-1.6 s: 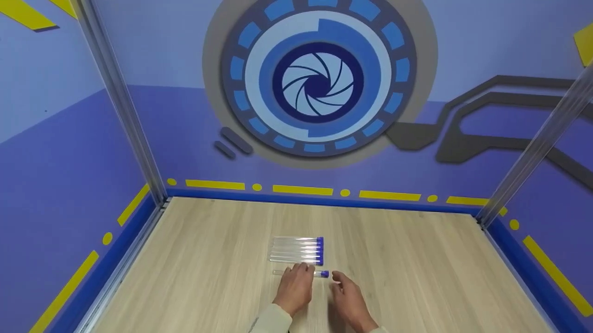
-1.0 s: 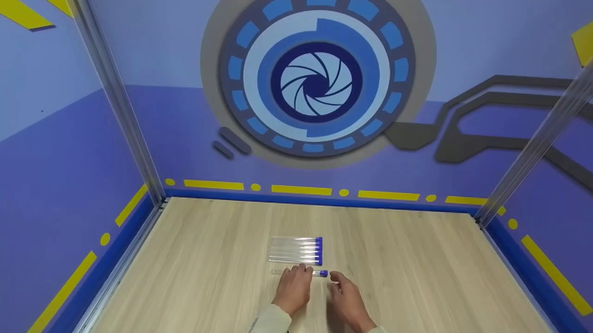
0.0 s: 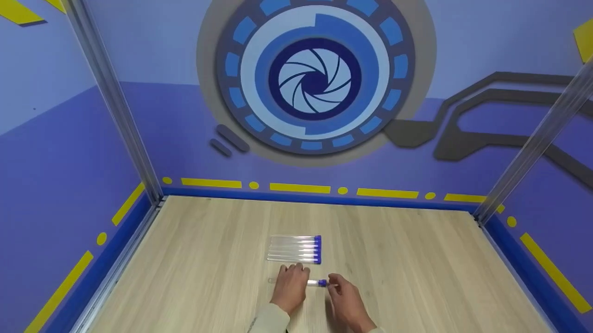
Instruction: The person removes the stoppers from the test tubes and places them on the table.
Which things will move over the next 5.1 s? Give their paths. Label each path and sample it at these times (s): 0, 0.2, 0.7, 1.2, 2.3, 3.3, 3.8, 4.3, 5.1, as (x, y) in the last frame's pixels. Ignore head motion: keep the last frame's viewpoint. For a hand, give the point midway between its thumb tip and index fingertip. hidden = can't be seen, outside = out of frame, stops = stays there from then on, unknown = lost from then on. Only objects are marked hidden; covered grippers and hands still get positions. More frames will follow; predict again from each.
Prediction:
clear test tube: (296, 281) (296, 281) (295, 283) (299, 283) (303, 285) (306, 292) stops
left hand: (307, 282) (306, 283) (306, 281) (309, 281) (317, 288) (322, 289) stops

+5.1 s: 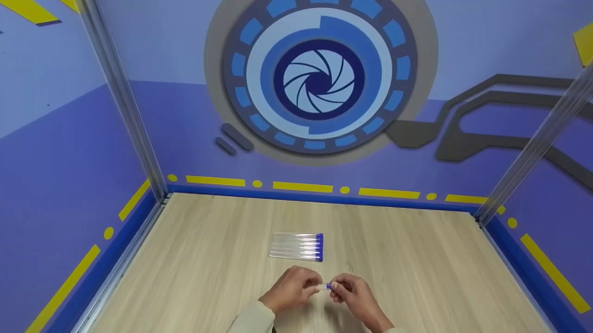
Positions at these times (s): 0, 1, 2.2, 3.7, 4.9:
clear test tube: (307, 288) (306, 287) (287, 288) (296, 280) (295, 276)
blue stopper: (329, 286) (328, 286) (345, 276) (336, 280) (332, 276)
left hand: (324, 289) (321, 290) (310, 290) (309, 282) (313, 278)
right hand: (333, 286) (331, 284) (348, 279) (337, 283) (335, 279)

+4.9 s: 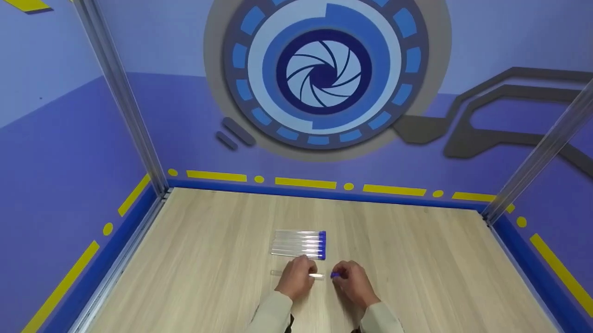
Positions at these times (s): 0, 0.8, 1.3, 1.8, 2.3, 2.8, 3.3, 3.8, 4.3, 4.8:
clear test tube: (296, 255) (296, 255) (296, 255) (296, 255) (296, 259) (296, 261) (298, 260) (304, 258) (303, 260) (302, 266)
blue stopper: (322, 257) (322, 257) (322, 257) (322, 257) (322, 261) (321, 268) (325, 260) (332, 260) (331, 264) (330, 265)
left hand: (315, 277) (314, 278) (312, 263) (308, 261) (307, 261) (306, 265) (310, 261) (316, 261) (318, 263) (317, 269)
right hand: (338, 278) (337, 279) (339, 270) (347, 270) (349, 268) (352, 267) (348, 264) (337, 261) (336, 264) (335, 265)

